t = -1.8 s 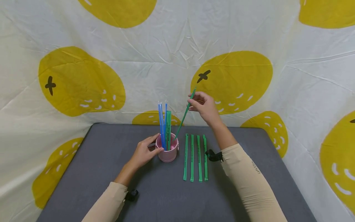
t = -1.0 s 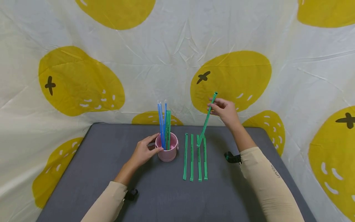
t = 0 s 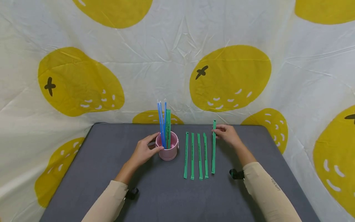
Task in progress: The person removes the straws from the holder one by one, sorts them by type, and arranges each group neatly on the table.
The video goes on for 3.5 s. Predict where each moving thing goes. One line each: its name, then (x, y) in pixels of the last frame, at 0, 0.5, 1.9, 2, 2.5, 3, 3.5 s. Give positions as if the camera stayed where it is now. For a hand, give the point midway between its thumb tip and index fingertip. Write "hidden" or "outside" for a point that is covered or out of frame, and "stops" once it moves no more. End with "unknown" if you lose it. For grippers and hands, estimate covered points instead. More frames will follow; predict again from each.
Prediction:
green wrapped straw: (214, 147) (214, 154) stops
right hand: (218, 129) (216, 137) (215, 140) (215, 139) (199, 130) (178, 124) (172, 120)

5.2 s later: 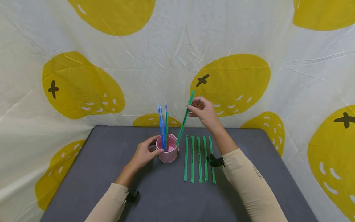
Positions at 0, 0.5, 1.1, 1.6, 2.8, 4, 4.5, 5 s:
green wrapped straw: (185, 118) (200, 125) (216, 138) (218, 151) (216, 161) (214, 149) stops
right hand: (192, 105) (208, 108) (221, 121) (223, 135) (220, 147) (199, 131) (181, 127) (171, 124)

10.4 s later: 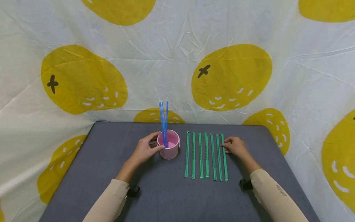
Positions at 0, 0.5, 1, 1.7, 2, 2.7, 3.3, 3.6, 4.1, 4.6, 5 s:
green wrapped straw: (225, 157) (225, 158) (226, 157) (221, 144) stops
blue wrapped straw: (167, 123) (167, 123) (167, 123) (167, 123) (167, 123) (167, 123) (166, 125) (167, 124) (172, 118) (184, 107) (199, 106)
right hand: (227, 145) (228, 146) (228, 145) (204, 131) (191, 124) (172, 117) (168, 117) (169, 116) (175, 107) (188, 93) (202, 92)

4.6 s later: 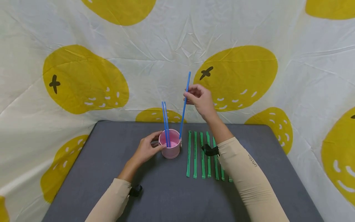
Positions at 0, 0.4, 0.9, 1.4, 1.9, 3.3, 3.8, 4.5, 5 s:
blue wrapped straw: (185, 105) (200, 104) (219, 116) (232, 136) (235, 152) (233, 158) (234, 157) (229, 151) (229, 151)
right hand: (189, 92) (203, 90) (223, 102) (235, 122) (235, 137) (235, 144) (237, 143) (219, 127) (194, 120)

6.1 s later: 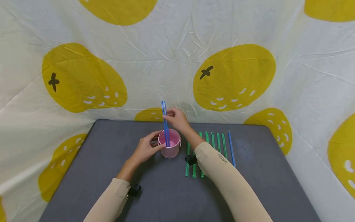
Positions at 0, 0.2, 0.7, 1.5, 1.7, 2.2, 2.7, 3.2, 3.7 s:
blue wrapped straw: (166, 124) (167, 123) (171, 121) (187, 106) (194, 107) (214, 116) (230, 132) (237, 146) (238, 156)
right hand: (167, 115) (167, 114) (173, 109) (192, 92) (199, 92) (218, 101) (235, 115) (240, 129) (241, 139)

